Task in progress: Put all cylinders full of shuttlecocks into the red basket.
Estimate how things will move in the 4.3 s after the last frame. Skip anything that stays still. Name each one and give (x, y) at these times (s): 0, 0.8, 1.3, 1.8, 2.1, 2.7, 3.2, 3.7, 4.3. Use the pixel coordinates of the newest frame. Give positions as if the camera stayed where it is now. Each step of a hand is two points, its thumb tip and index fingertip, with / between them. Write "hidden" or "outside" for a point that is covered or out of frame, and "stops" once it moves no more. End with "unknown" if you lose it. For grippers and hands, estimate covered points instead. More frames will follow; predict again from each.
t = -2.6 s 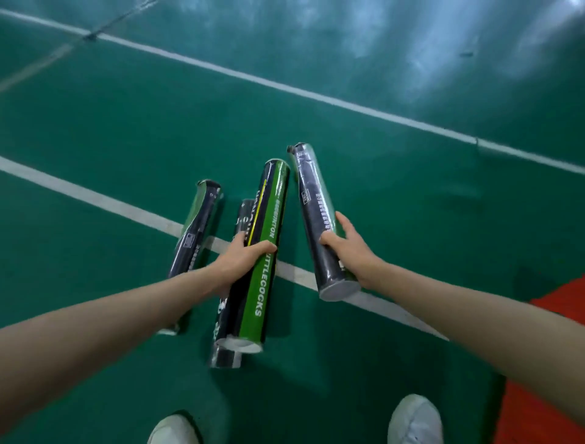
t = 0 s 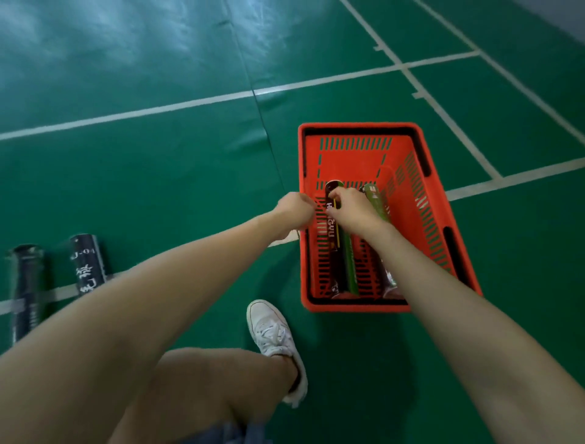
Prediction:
green and black tube with yellow stripe: (341, 241) hidden hidden hidden (334, 255) stops
plastic-wrapped black and green tube: (27, 302) (27, 302) (39, 312) (56, 214) (128, 173) (326, 186) (337, 206) (332, 227) (327, 232)
black tube with white Chinese characters: (90, 279) (90, 279) (89, 292) (112, 210) (183, 156) (386, 212) (359, 231) (365, 233) (364, 232)
left hand: (306, 215)/(314, 214) (48, 329)/(39, 308) (69, 343)/(48, 354) (72, 239)/(65, 240) (131, 196)/(124, 199) (344, 210)/(322, 206) (352, 234)/(322, 217) (344, 243)/(320, 227) (336, 254)/(334, 253)
right hand: (325, 209)/(328, 197) (87, 305)/(101, 275) (84, 325)/(110, 285) (107, 229)/(132, 196) (177, 187)/(200, 148) (375, 225)/(401, 202) (344, 249)/(367, 228) (349, 230)/(349, 223) (357, 250)/(359, 231)

